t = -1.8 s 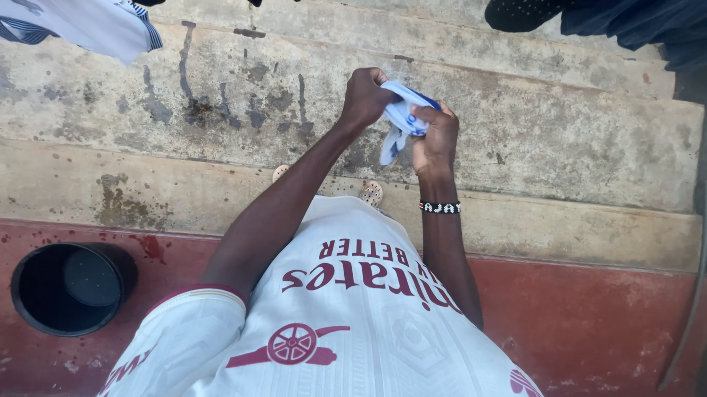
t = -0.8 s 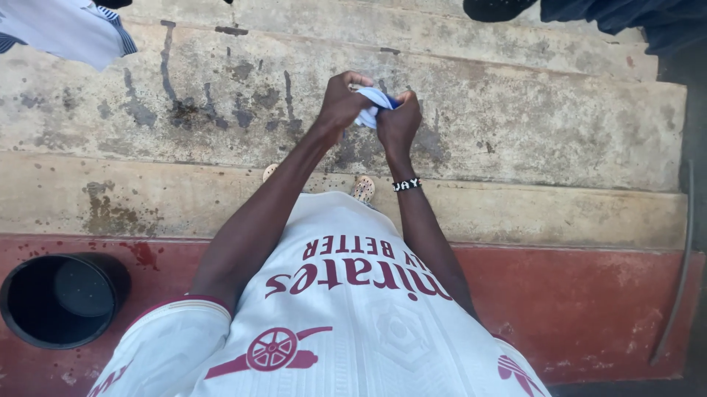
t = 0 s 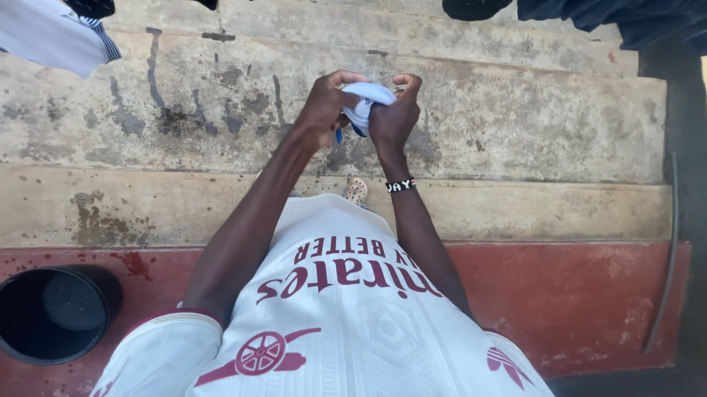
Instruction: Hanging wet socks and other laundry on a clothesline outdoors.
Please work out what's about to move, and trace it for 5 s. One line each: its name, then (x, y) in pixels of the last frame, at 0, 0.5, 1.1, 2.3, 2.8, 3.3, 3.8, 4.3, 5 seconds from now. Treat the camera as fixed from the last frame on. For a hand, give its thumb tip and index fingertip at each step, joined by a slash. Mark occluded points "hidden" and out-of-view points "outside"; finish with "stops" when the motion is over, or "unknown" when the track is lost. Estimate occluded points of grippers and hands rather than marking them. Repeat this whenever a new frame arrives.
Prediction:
white and blue PlayStation sock: (366, 101) (362, 107) (361, 106) (376, 99) (320, 90) (345, 111) (367, 134) (360, 115) (404, 113)
dark blue clothes peg: (338, 136) hidden hidden hidden hidden (182, 141) hidden hidden hidden
left hand: (355, 98)/(354, 78) (348, 97)/(341, 85) (346, 102)/(341, 85) (362, 80)/(357, 92) (128, 50)/(143, 54) (120, 66)/(147, 97) (210, 101)/(215, 121) (365, 138)/(359, 100) (415, 98)/(403, 70)
right hand: (380, 101)/(399, 83) (371, 107)/(379, 91) (372, 111)/(378, 91) (393, 111)/(378, 85) (479, 112)/(487, 104) (519, 116)/(531, 119) (510, 80)/(542, 61) (373, 92)/(373, 67) (423, 100)/(444, 96)

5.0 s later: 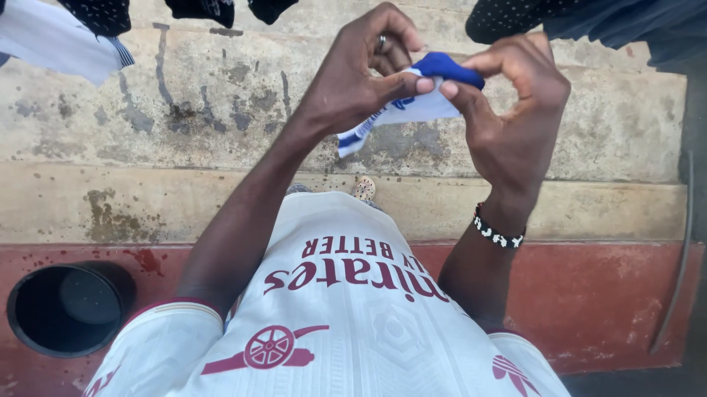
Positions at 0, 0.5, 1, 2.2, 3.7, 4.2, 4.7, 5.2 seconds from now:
white and blue PlayStation sock: (414, 99) (410, 39) (408, 75) (429, 34) outside outside outside outside
dark blue clothes peg: hidden hidden hidden hidden hidden (370, 34) outside outside
left hand: (425, 84)/(414, 54) outside/(418, 21) (437, 65)/(429, 40) outside outside outside outside outside
right hand: (434, 85)/(456, 80) (442, 65)/outside (467, 14)/(460, 27) (451, 80)/(453, 74) outside (387, 47)/(392, 2) outside outside

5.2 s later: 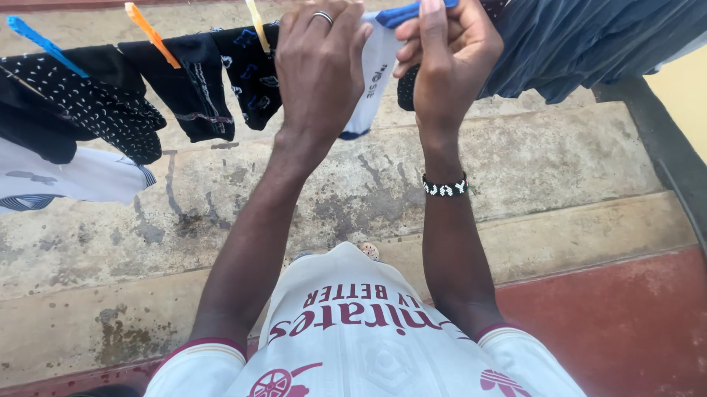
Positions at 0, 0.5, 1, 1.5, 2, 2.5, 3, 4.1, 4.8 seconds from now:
white and blue PlayStation sock: (373, 72) (366, 102) (359, 131) (410, 62) stops
black sock with blue motifs: (252, 75) (252, 75) (252, 75) (252, 75) (252, 75) (347, 68) (263, 65) (337, 90) (339, 177)
dark blue clothes peg: (435, 7) (392, 5) (386, 6) (452, 9) stops
cream clothes peg: (257, 24) (257, 24) (257, 24) (257, 24) (328, 21) (380, 18) (240, 97) (274, 92) (299, 149)
left hand: (363, 28)/(355, 5) (372, 29)/(365, 27) (370, 40)/(366, 28) (291, 140)/(293, 141) (353, 108)/(344, 88) (338, 42)/(330, 33) (262, 108)/(281, 106) (313, 75)/(299, 61) (321, 139)/(320, 149)
right hand: outside/(422, 12) outside/(393, 16) (377, 14)/(390, 23) outside (360, 2)/(371, 13) (384, 7)/(386, 35) (266, 109)/(266, 118) (357, 144)/(333, 143) (354, 151)/(340, 151)

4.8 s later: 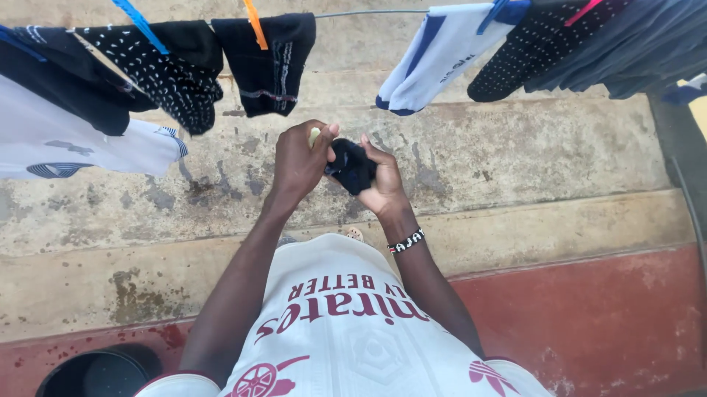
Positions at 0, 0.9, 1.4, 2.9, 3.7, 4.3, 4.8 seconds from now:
black sock with blue motifs: (352, 165) (375, 139) (360, 166) hidden (357, 147) (359, 154) (367, 171)
cream clothes peg: (315, 137) (281, 158) (292, 144) (322, 149) (331, 159) (306, 146) (331, 158)
left hand: (338, 126)/(335, 135) (302, 140)/(305, 152) (313, 128)/(321, 146) (342, 137)/(347, 151) (363, 161)/(355, 142) (333, 146)/(329, 141) (359, 154)/(359, 154)
right hand: (370, 140)/(355, 138) (402, 109)/(380, 148) (371, 110)/(379, 143) (407, 125)/(394, 162) (364, 151)/(349, 114) (364, 172)/(370, 154) (402, 144)/(391, 141)

